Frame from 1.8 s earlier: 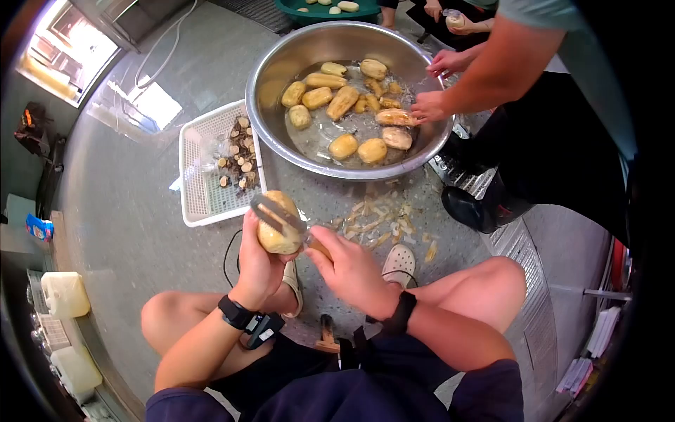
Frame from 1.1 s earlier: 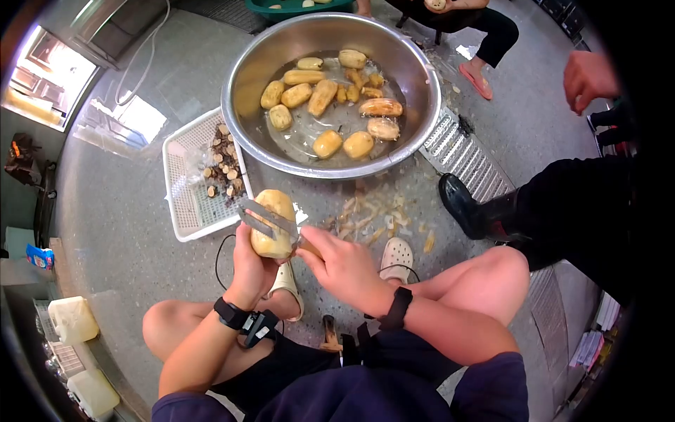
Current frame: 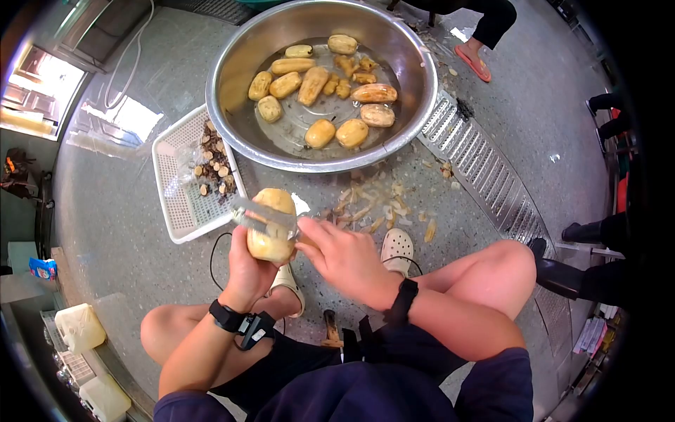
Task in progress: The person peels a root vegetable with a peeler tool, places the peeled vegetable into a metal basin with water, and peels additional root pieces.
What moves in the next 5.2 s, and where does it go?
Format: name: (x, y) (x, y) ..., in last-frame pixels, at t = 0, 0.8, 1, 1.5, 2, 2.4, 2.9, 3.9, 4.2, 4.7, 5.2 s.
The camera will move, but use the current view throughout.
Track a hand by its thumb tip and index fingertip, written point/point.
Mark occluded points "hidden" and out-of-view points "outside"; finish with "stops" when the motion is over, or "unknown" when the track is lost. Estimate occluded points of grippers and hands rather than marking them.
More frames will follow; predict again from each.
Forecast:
pale yellow lotus root piece: (271, 226) (272, 228) (277, 229) (284, 227) (284, 232) (280, 240) (284, 250) (254, 221) (265, 227) (263, 224) (257, 218)
metal peeler with wooden handle: (290, 229) (290, 220) (293, 222) (296, 222) (299, 227) (302, 219) (330, 179) (324, 200) (292, 247) (295, 242) (294, 240)
left hand: (237, 217)/(273, 206) (239, 219)/(279, 209) (237, 221)/(282, 208) (280, 242)/(292, 212) (287, 257)/(291, 212) (283, 257)/(289, 222) (289, 274)/(288, 217) (230, 203)/(262, 204) (230, 208)/(267, 206) (228, 212)/(263, 203) (222, 209)/(245, 191)
right hand: (301, 247)/(304, 223) (304, 238)/(307, 215) (307, 243)/(308, 218) (313, 240)/(311, 219) (315, 241)/(316, 220) (316, 234)/(321, 216) (340, 190)/(345, 179) (328, 225)/(337, 212) (302, 265)/(312, 242) (305, 256)/(317, 241) (303, 255)/(316, 237)

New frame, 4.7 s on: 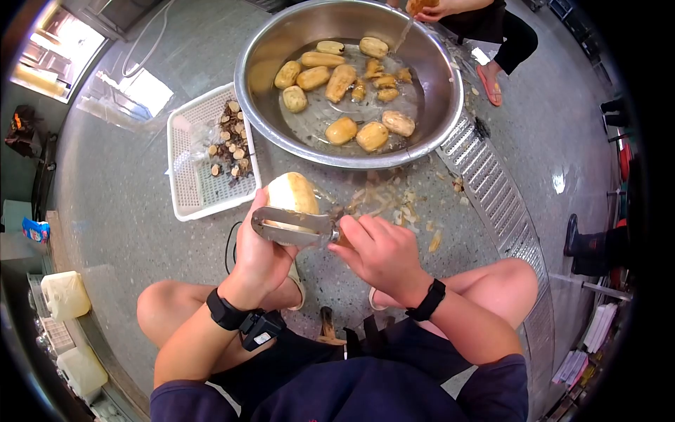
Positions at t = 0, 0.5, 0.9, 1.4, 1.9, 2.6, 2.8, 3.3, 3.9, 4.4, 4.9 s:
pale yellow lotus root piece: (292, 208) (289, 200) (285, 201) (291, 205) (300, 212) (302, 216) (320, 234) (302, 219) (292, 210) (328, 246) (297, 221)
metal peeler with wooden handle: (325, 230) (323, 228) (319, 223) (322, 226) (330, 211) (328, 213) (360, 179) (359, 203) (323, 243) (375, 160) (328, 259)
left hand: (257, 190)/(294, 187) (254, 186)/(279, 171) (255, 184)/(276, 169) (261, 187)/(276, 168) (272, 190)/(284, 169) (280, 193)/(293, 175) (301, 218)/(310, 189) (266, 192)/(312, 181) (258, 186)/(300, 188) (308, 213)/(330, 202) (259, 190)/(307, 195)
right hand: (333, 245)/(348, 231) (330, 244)/(346, 227) (326, 244)/(345, 229) (329, 242)/(346, 226) (334, 231)/(356, 224) (336, 231)/(355, 223) (357, 197)/(374, 200) (357, 221)/(368, 213) (332, 256)/(352, 241) (380, 181)/(397, 182) (334, 272)/(354, 255)

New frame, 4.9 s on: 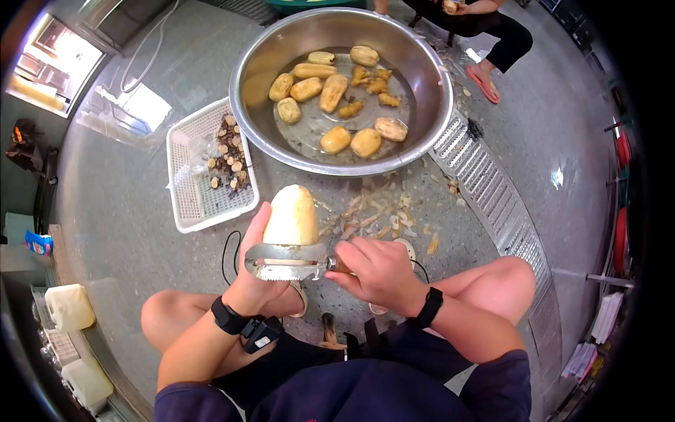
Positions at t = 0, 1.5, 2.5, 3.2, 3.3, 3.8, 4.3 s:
pale yellow lotus root piece: (290, 228) (289, 240) (281, 244) (296, 248) (301, 240) (281, 224) (274, 222)
metal peeler with wooden handle: (320, 263) (325, 230) (324, 236) (320, 232) (327, 217) (311, 254) (307, 247)
left hand: (253, 200)/(298, 204) (257, 207)/(300, 205) (258, 212)/(290, 212) (258, 206)/(306, 214) (263, 201)/(315, 212) (249, 198)/(290, 203) (237, 203)/(278, 204)
right hand: (326, 275)/(345, 259) (331, 245)/(343, 231) (332, 254)/(347, 240) (320, 259)/(317, 218) (322, 249)/(325, 212) (317, 271)/(334, 255) (317, 259)/(335, 246)

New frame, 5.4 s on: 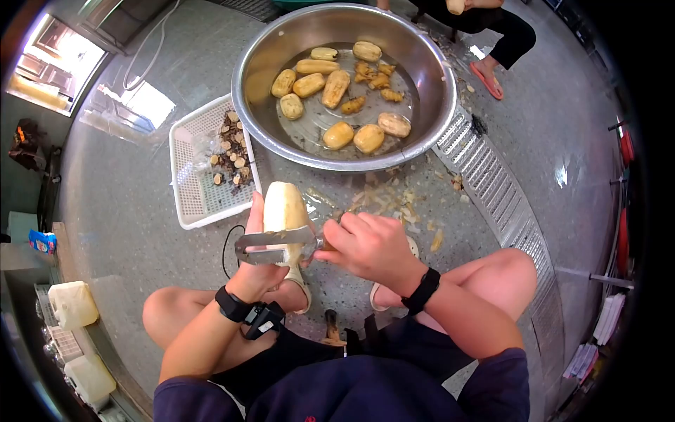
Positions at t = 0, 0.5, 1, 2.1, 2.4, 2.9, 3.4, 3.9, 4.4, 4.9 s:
pale yellow lotus root piece: (285, 223) (282, 222) (287, 225) (290, 249) (290, 246) (291, 243) (295, 239) (293, 236) (285, 218) (283, 219)
metal peeler with wooden handle: (309, 244) (308, 239) (311, 236) (355, 175) (357, 178) (322, 229) (324, 218) (342, 200) (314, 246) (313, 240)
left hand: (252, 192)/(299, 205) (250, 200)/(294, 200) (252, 198)/(301, 202) (268, 206)/(314, 225) (263, 206)/(313, 222) (257, 205)/(312, 218) (269, 205)/(312, 223) (252, 201)/(312, 213) (247, 193)/(295, 191) (244, 198)/(288, 195)
right hand: (319, 252)/(335, 235) (314, 256)/(332, 239) (318, 248)/(336, 231) (356, 193)/(374, 186) (362, 192)/(375, 190) (326, 246)/(345, 233) (329, 231)/(341, 230) (350, 207)/(351, 222) (320, 262)/(339, 249) (323, 256)/(339, 235)

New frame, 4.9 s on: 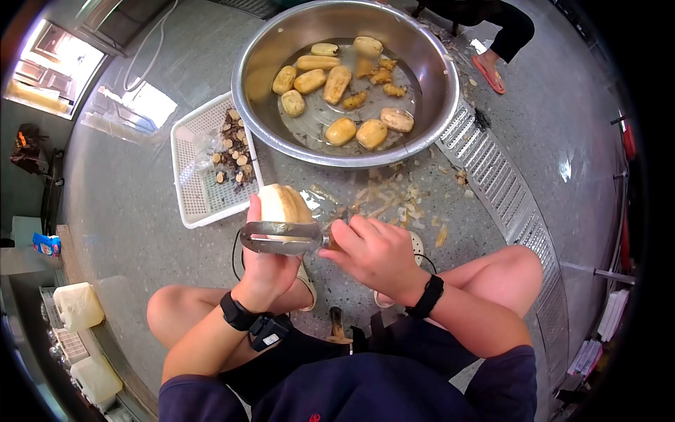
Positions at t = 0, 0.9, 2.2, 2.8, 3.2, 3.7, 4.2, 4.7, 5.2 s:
pale yellow lotus root piece: (285, 217) (289, 226) (301, 239) (295, 232) (311, 255) (297, 232) (292, 215) (286, 212) (278, 212)
metal peeler with wooden handle: (315, 238) (346, 207) (328, 215) (320, 245) (359, 182) (342, 207) (320, 245) (321, 241) (315, 237)
left hand: (245, 197)/(289, 193) (254, 200)/(295, 188) (277, 211)/(318, 218) (256, 204)/(306, 204) (279, 215)/(322, 222) (272, 206)/(311, 203) (259, 201)/(303, 194) (249, 203)/(290, 192) (239, 205)/(273, 188)
right hand: (326, 254)/(342, 233) (342, 218)/(355, 215) (333, 225)/(343, 230) (329, 257)/(347, 247) (361, 198)/(373, 206) (349, 219)/(351, 228) (328, 265)/(345, 245) (327, 258)/(344, 245) (319, 253)/(338, 244)

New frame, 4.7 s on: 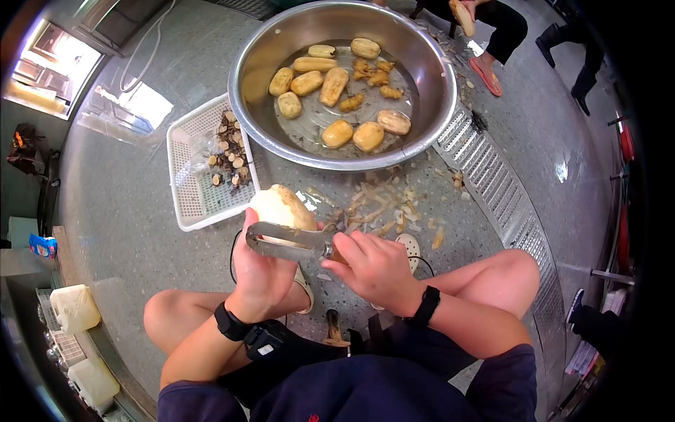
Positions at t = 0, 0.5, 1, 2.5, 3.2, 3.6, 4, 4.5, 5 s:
pale yellow lotus root piece: (283, 217) (275, 216) (271, 216) (267, 214) (268, 213) (273, 208) (270, 211) stops
metal peeler with wooden handle: (319, 246) (313, 243) (308, 236) (300, 236) (301, 228) (302, 226) (299, 227) (300, 228) (309, 217)
left hand: (246, 208)/(287, 196) (236, 210)/(269, 193) (238, 206)/(261, 191) (228, 205)/(263, 189) (231, 204)/(262, 188) (238, 199)/(277, 183) (238, 202)/(263, 185) (232, 202)/(267, 187) (233, 192)/(271, 182)
right hand: (325, 263)/(342, 250) (317, 259)/(336, 249) (311, 252)/(333, 242) (306, 251)/(327, 235) (306, 248)/(328, 237) (306, 241)/(329, 231) (300, 249)/(321, 242) (305, 247)/(329, 236) (316, 238)/(337, 225)

